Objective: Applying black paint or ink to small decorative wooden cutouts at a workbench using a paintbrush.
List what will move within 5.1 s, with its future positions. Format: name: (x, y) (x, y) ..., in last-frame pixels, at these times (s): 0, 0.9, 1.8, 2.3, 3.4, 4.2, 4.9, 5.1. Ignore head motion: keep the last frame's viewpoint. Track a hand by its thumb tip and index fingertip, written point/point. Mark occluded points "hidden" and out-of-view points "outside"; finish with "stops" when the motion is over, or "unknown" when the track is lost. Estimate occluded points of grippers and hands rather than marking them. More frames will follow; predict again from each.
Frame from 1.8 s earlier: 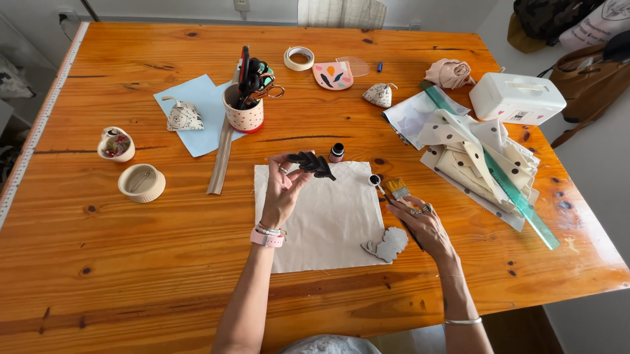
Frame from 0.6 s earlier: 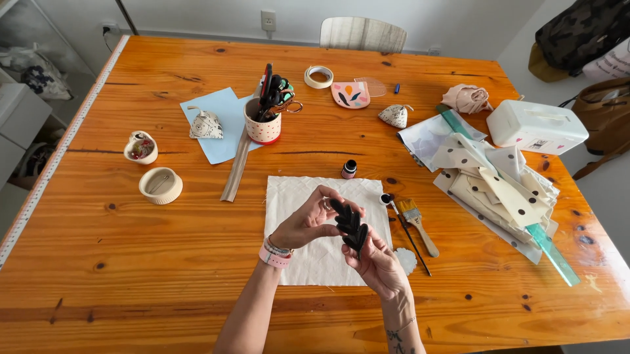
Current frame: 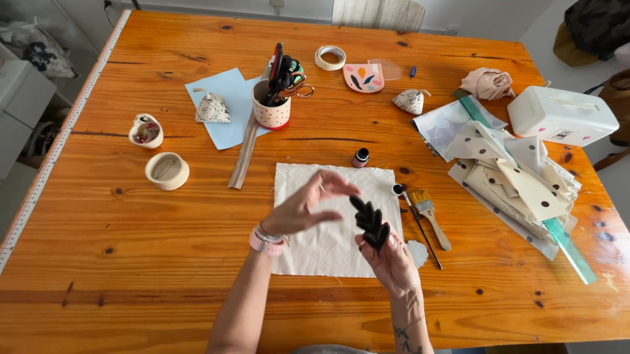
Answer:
black-painted wooden leaf cutout: (370, 222) (383, 197) (386, 200) (320, 209) (321, 208) (336, 201) stops
light blue paper sheets: (225, 108) (225, 108) (225, 108) (225, 108) (225, 108) (225, 108) (222, 100) (207, 107)
black-and-white printed pyramid fabric weight: (212, 108) (212, 108) (212, 108) (212, 108) (212, 108) (215, 104) (165, 88) (164, 91)
beige zipper: (246, 146) (246, 146) (246, 146) (246, 146) (246, 146) (246, 146) (251, 126) (257, 136)
left hand: (341, 220)/(346, 186) (289, 175)/(283, 168) (283, 178)/(275, 163) (293, 192)/(298, 183) (304, 204)/(316, 196) (232, 115)/(201, 97) (201, 95)/(175, 80) (197, 84)/(179, 65)
right hand: (389, 237)/(372, 222) (392, 207)/(394, 199) (395, 211)/(397, 200) (321, 225)/(323, 213) (320, 225)/(328, 209) (345, 210)/(347, 202) (343, 210)/(350, 198) (341, 209)/(349, 198)

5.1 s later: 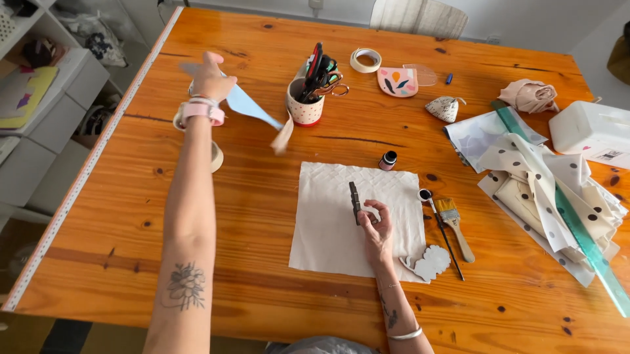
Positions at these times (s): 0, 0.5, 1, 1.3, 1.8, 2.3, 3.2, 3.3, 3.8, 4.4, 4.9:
black-painted wooden leaf cutout: (354, 202) (354, 202) (371, 199) (363, 201) (356, 204) (361, 207) (336, 210) (333, 207) (313, 216) (322, 217) (324, 220)
white fabric square: (358, 220) (358, 220) (364, 219) (353, 215) (343, 221) (355, 221) (335, 222) stops
light blue paper sheets: (241, 101) (243, 217) (243, 217) (243, 217) (269, 215) (284, 216) hidden hidden hidden hidden hidden
pale wooden flower cutout: (430, 264) (430, 264) (430, 264) (425, 266) (419, 262) (411, 264) stops
left hand: (233, 79)/(218, 61) (220, 218)/(206, 193) (335, 192)/(320, 182) (325, 189)/(314, 185) (310, 207)/(293, 209) (310, 208)/(299, 212) (283, 211)/(284, 201) (285, 217)/(282, 202) (291, 214)/(291, 205) (312, 218)/(314, 207) (323, 223)/(322, 213)
right hand: (360, 212)/(369, 201) (362, 212)/(369, 202) (379, 208)/(384, 200) (374, 208)/(375, 199) (367, 212)/(369, 202) (371, 217)/(375, 207) (340, 220)/(349, 209) (334, 221)/(346, 209) (313, 230)/(319, 219) (322, 231)/(329, 219) (323, 232)/(328, 218)

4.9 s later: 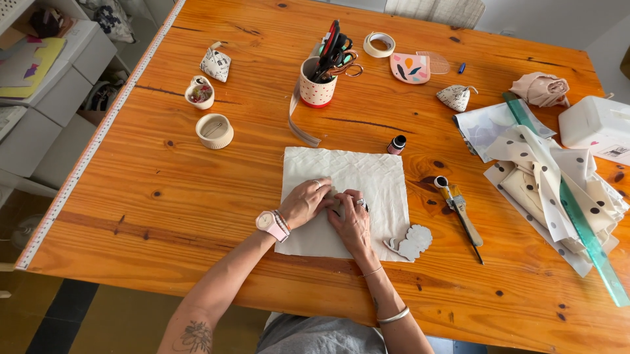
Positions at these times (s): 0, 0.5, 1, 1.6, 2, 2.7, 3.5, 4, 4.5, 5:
left hand: (331, 202)/(330, 192) (329, 198)/(331, 192) (365, 184)/(359, 158) (366, 191)/(365, 159) (366, 191)/(365, 158) (367, 191)/(364, 158) (364, 180)/(357, 149) (360, 185)/(364, 151) (362, 197)/(359, 167) (364, 196)/(359, 165)
right hand: (330, 210)/(336, 197) (318, 230)/(331, 202) (318, 227)/(330, 202) (335, 228)/(338, 220) (334, 226)/(340, 229) (348, 222)/(350, 227) (349, 213)/(347, 211) (305, 169)/(311, 145) (311, 155)/(316, 128) (306, 160)/(312, 129)

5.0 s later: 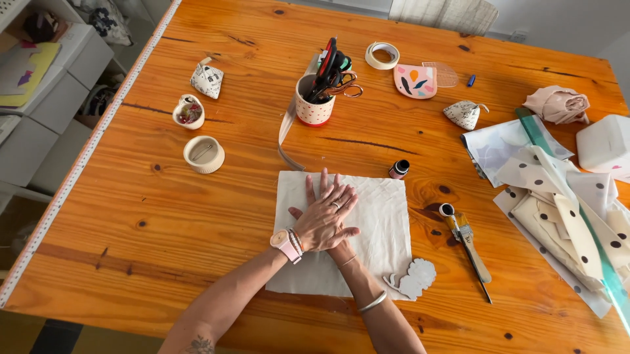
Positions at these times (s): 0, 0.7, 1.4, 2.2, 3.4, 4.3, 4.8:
black-painted wooden leaf cutout: hidden (323, 232) (331, 226) (384, 217) (371, 223) (354, 189) (366, 181)
thin black paintbrush: (471, 258) (471, 258) (471, 258) (471, 258) (471, 258) (452, 210) (453, 165)
left hand: (361, 233)/(357, 195) (301, 223)/(310, 201) (304, 235)/(316, 210) (299, 229)/(312, 203) (354, 208)/(371, 202) (343, 177)/(349, 170) (357, 168)/(360, 164)
right hand: (301, 188)/(307, 155) (316, 218)/(327, 197) (320, 233)/(338, 222) (400, 218)/(388, 216) (401, 218)/(390, 214) (456, 215)/(451, 208) (435, 163)/(438, 164)

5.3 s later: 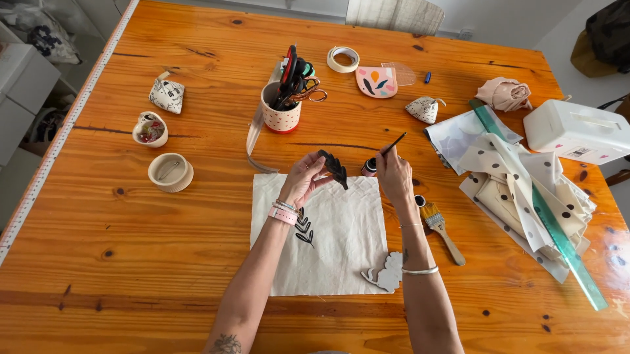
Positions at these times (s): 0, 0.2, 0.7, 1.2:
thin black paintbrush: (390, 148) (408, 147) (433, 167) (441, 174)
right hand: (379, 154)/(383, 155) (393, 152)/(394, 154) (419, 164)/(416, 165) (428, 168)/(422, 168)

